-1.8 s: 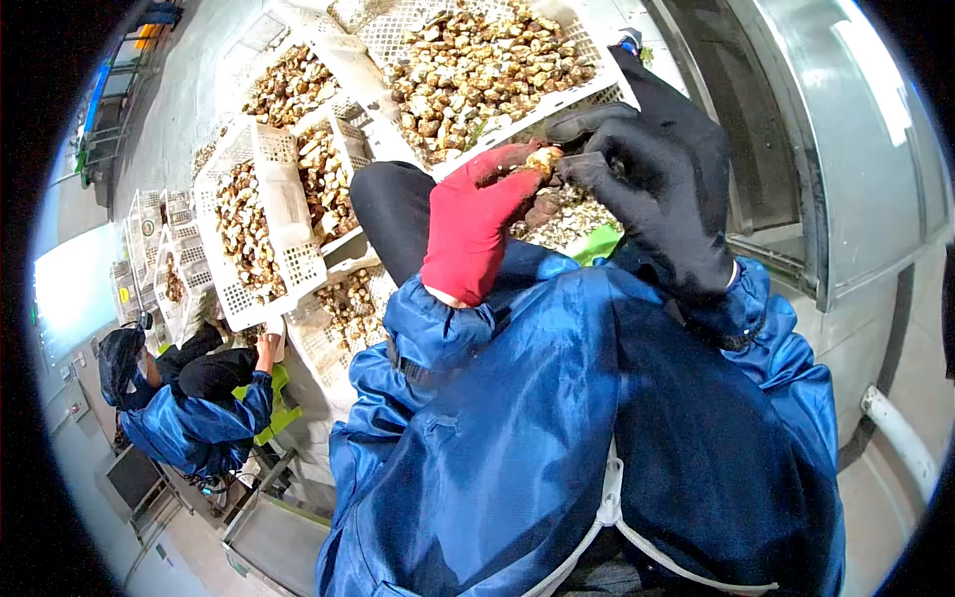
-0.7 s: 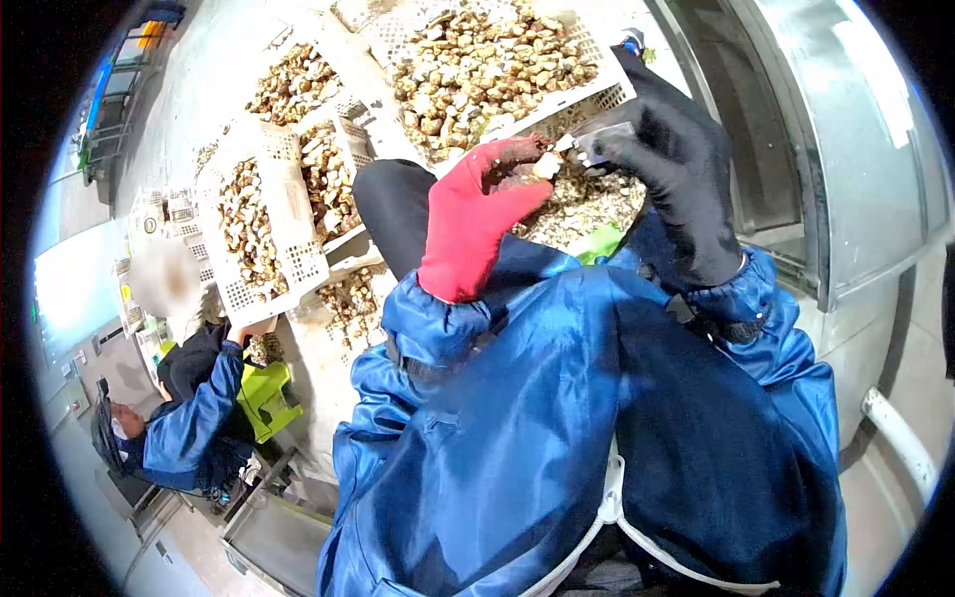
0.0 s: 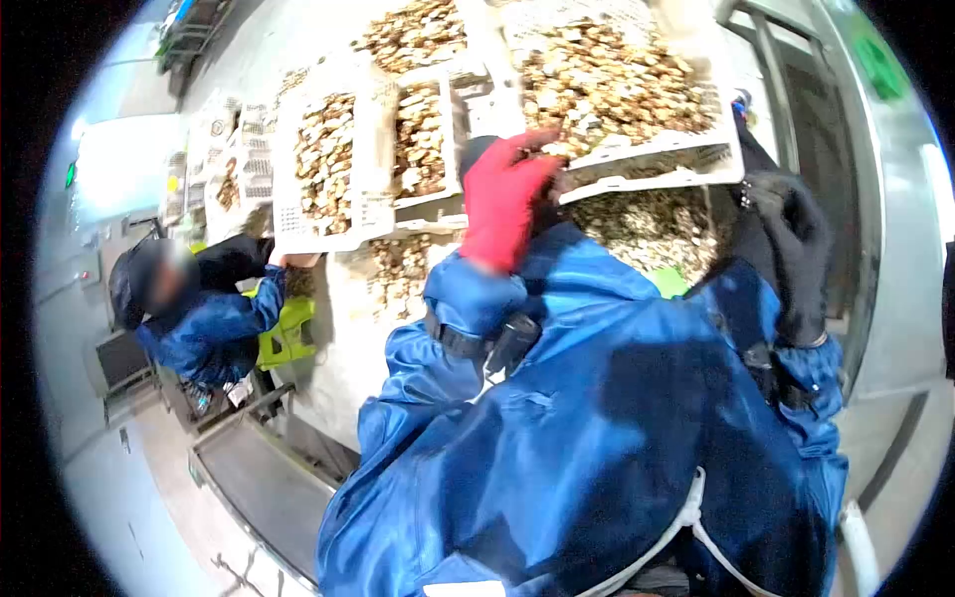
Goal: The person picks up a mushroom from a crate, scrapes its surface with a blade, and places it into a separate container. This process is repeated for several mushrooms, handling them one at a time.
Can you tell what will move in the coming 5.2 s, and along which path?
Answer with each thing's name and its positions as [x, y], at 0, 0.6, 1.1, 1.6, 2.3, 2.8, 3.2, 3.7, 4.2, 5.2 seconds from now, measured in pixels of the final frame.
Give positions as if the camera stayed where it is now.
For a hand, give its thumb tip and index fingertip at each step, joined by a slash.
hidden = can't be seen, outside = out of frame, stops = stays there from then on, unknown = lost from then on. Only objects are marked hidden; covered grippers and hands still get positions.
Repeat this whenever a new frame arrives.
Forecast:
small metal blade: [745, 196] [722, 204] [757, 195] [698, 195] [714, 216] [726, 216] [715, 227] [714, 219] [730, 221] [713, 216]
brown and white mushroom: hidden hidden hidden [662, 205] [680, 217] [678, 217] [672, 219] [673, 224] [683, 212] [384, 229]
left hand: [551, 159]/[552, 137] [529, 95]/[533, 76] [619, 99]/[607, 80] [660, 230]/[649, 190] [666, 243]/[677, 204] [672, 225]/[672, 216] [678, 236]/[677, 205] [673, 237]/[673, 199] [680, 218]/[688, 226] [384, 234]/[388, 224]
right hand: [761, 197]/[762, 188] [727, 216]/[721, 193] [756, 205]/[756, 192] [705, 200]/[705, 195] [714, 219]/[711, 208] [732, 218]/[725, 213] [719, 222]/[712, 216] [712, 226]/[707, 222] [732, 219]/[725, 211] [707, 219]/[708, 216]

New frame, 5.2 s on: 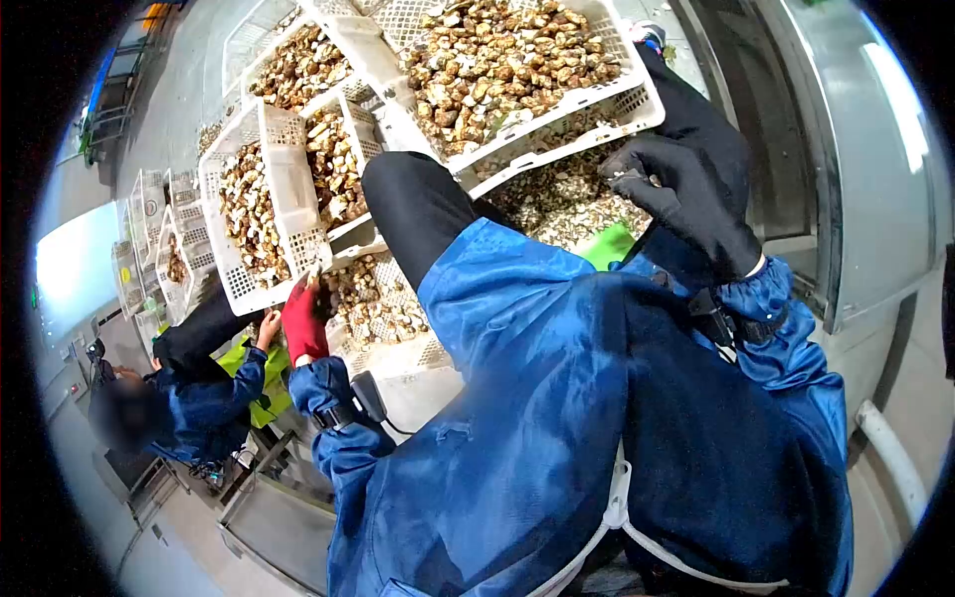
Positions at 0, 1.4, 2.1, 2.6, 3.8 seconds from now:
small metal blade: [627, 176] [674, 146] [632, 179] [630, 190] [588, 206]
brown and white mushroom: hidden [504, 95] [582, 198] [576, 208] [554, 213]
left hand: [313, 280]/[316, 268] [489, 91]/[499, 82] [572, 232]/[565, 189] [565, 243]/[559, 181] [571, 219]/[552, 185]
right hand: [620, 183]/[621, 178] [670, 150]/[669, 151] [632, 181]/[633, 175] [632, 191]/[634, 184] [594, 210]/[582, 185]

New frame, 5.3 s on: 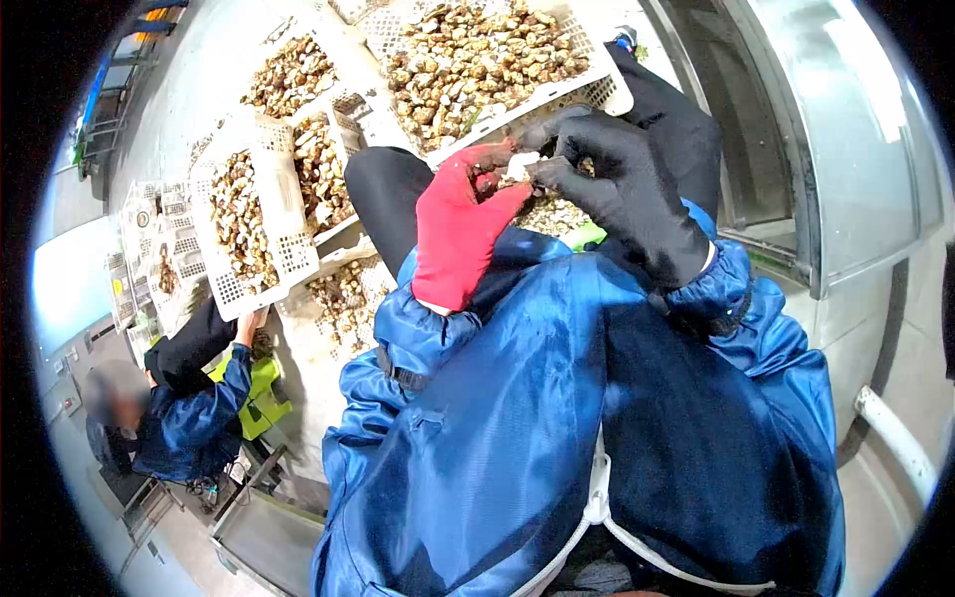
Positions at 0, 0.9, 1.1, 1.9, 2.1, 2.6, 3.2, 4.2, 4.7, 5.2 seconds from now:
small metal blade: [543, 161] [578, 125] [578, 127] [588, 137] [583, 142] [623, 126] [591, 96] [556, 143] [570, 141] [593, 121]
brown and white mushroom: [521, 169] [488, 177] [490, 165] hidden hidden hidden hidden hidden hidden hidden
brown and white mushroom: hidden hidden hidden hidden hidden hidden [462, 89] [538, 158] [541, 159] [544, 150]
left hand: [523, 186]/[503, 151] [479, 185]/[511, 148] [468, 161]/[506, 141] [211, 224]/[235, 190] [333, 143]/[350, 127] [463, 94]/[449, 83] [456, 89]/[456, 81] [544, 171]/[528, 145] [541, 173]/[532, 134] [523, 147]/[550, 148]
right hand: [542, 171]/[539, 152] [576, 127]/[577, 123] [580, 142]/[575, 123] [587, 147]/[581, 133] [577, 148]/[575, 137] [622, 133]/[622, 126] [588, 103]/[601, 108] [566, 144]/[567, 139] [573, 139]/[566, 132] [597, 121]/[582, 102]

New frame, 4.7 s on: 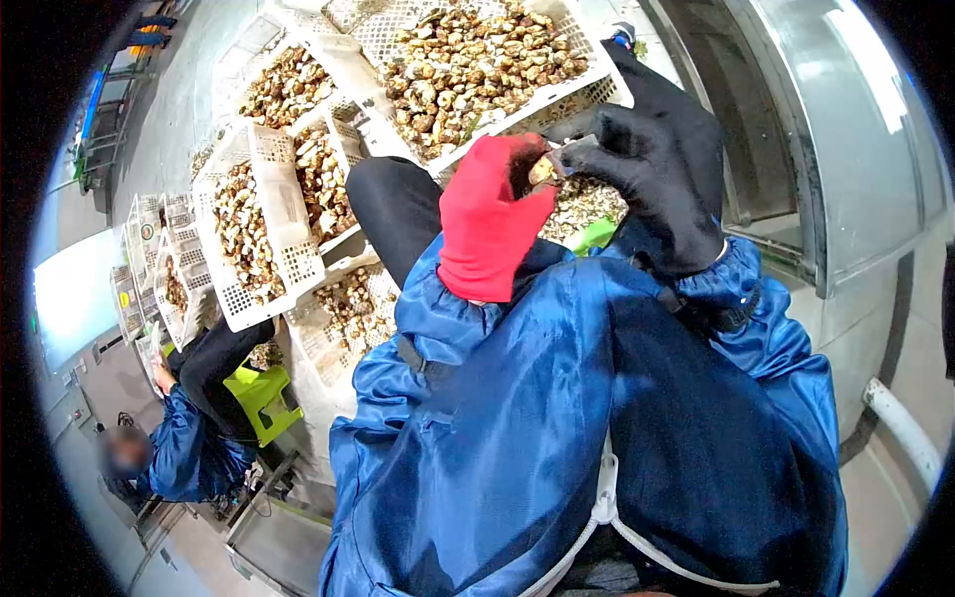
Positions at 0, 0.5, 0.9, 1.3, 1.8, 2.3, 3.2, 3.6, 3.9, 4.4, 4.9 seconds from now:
small metal blade: [570, 154] [593, 134] [590, 142] [590, 146] [612, 132] [598, 128] [547, 130] [554, 145] [550, 149] [560, 139] [564, 147]
small pale mushroom: hidden hidden hidden hidden hidden hidden [503, 133] [516, 147] [522, 145] [526, 155] [529, 149]
left hand: [542, 185]/[531, 146] [523, 161]/[551, 159] [523, 169]/[542, 156] [538, 191]/[524, 155] [267, 203]/[236, 191] [444, 99]/[444, 88] [483, 138]/[493, 116] [507, 157]/[494, 120] [532, 161]/[477, 99] [539, 169]/[489, 101] [513, 156]/[489, 117]
right hand: [573, 152]/[565, 144] [597, 135]/[580, 114] [590, 143]/[582, 135] [585, 146]/[583, 144] [608, 139]/[613, 125] [596, 136]/[605, 136] [547, 131]/[534, 115] [555, 139]/[550, 132] [556, 145]/[564, 142] [560, 137]/[564, 134] [566, 153]/[559, 134]

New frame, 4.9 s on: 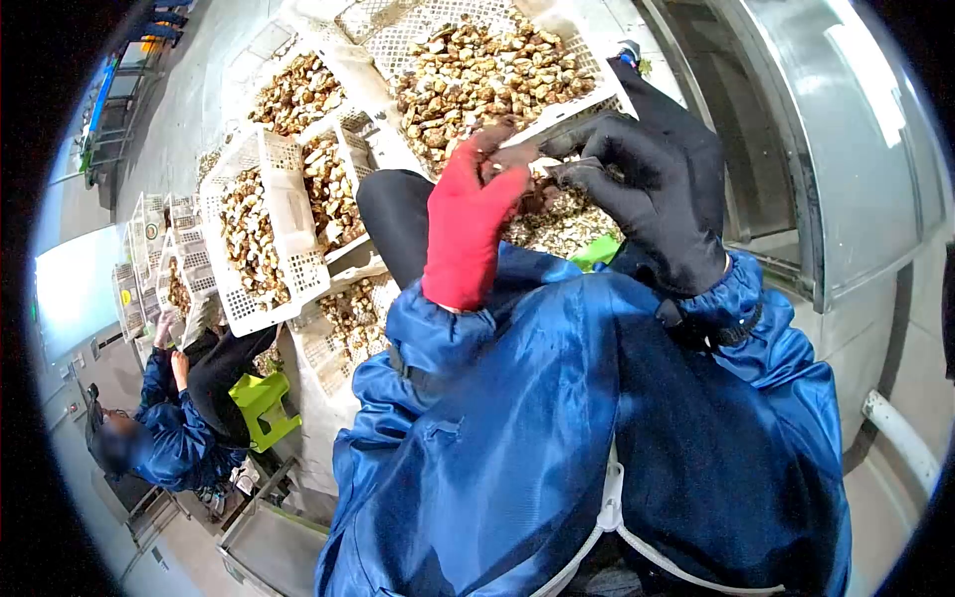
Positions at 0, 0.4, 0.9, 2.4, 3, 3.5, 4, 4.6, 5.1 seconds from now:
small metal blade: [575, 167] [570, 177] [572, 178] [594, 171] [575, 173] [572, 169] [603, 145] [623, 163] [637, 159]
small pale mushroom: [540, 167] [544, 165] [543, 171] [536, 185] [542, 184] [535, 184] [492, 171] hidden hidden
left hand: [525, 174]/[502, 135] [531, 173]/[508, 132] [540, 183]/[502, 131] [540, 198]/[491, 115] [548, 203]/[507, 123] [546, 199]/[500, 124] [490, 185]/[499, 162] [250, 173]/[255, 162] [483, 111]/[477, 101]
right hand: [577, 172]/[571, 154] [573, 175]/[575, 167] [566, 174]/[562, 159] [586, 170]/[588, 162] [571, 178]/[567, 174] [567, 172]/[573, 175] [606, 152]/[606, 138] [619, 166]/[633, 172] [633, 161]/[648, 170]

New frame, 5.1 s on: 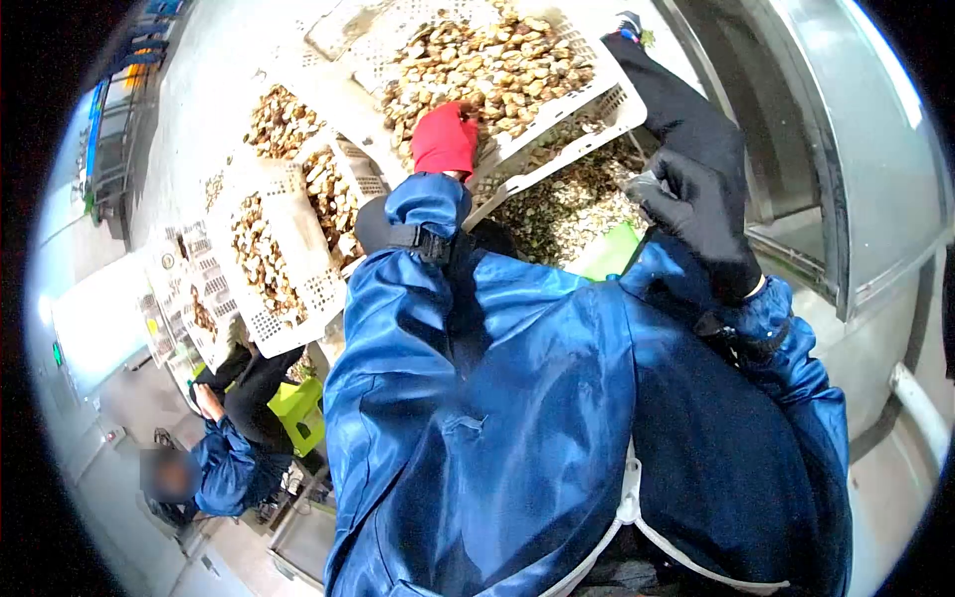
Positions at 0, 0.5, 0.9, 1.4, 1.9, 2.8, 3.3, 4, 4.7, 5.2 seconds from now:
small metal blade: [643, 182] [635, 162] [569, 199] [580, 226] [579, 231] [571, 243] [571, 242] [579, 236] stops
small pale mushroom: hidden [469, 120] [527, 201] [538, 223] [536, 240] [535, 221] [539, 229] stops
left hand: [474, 121]/[467, 109] [461, 125]/[466, 107] [537, 219]/[515, 181] [537, 238]/[495, 175] [546, 252]/[501, 188] [530, 243]/[492, 184] [541, 245]/[497, 182] [541, 251]/[511, 195] [537, 244]/[510, 179] [546, 249]/[498, 180]
right hand: [638, 186]/[656, 193] [637, 168]/[635, 163] [566, 204]/[559, 188] [575, 232]/[575, 214] [573, 242]/[575, 230] [569, 247]/[575, 234] [567, 243]/[565, 223] [568, 249]/[582, 239] [580, 253]/[583, 236] [578, 249]/[577, 232]

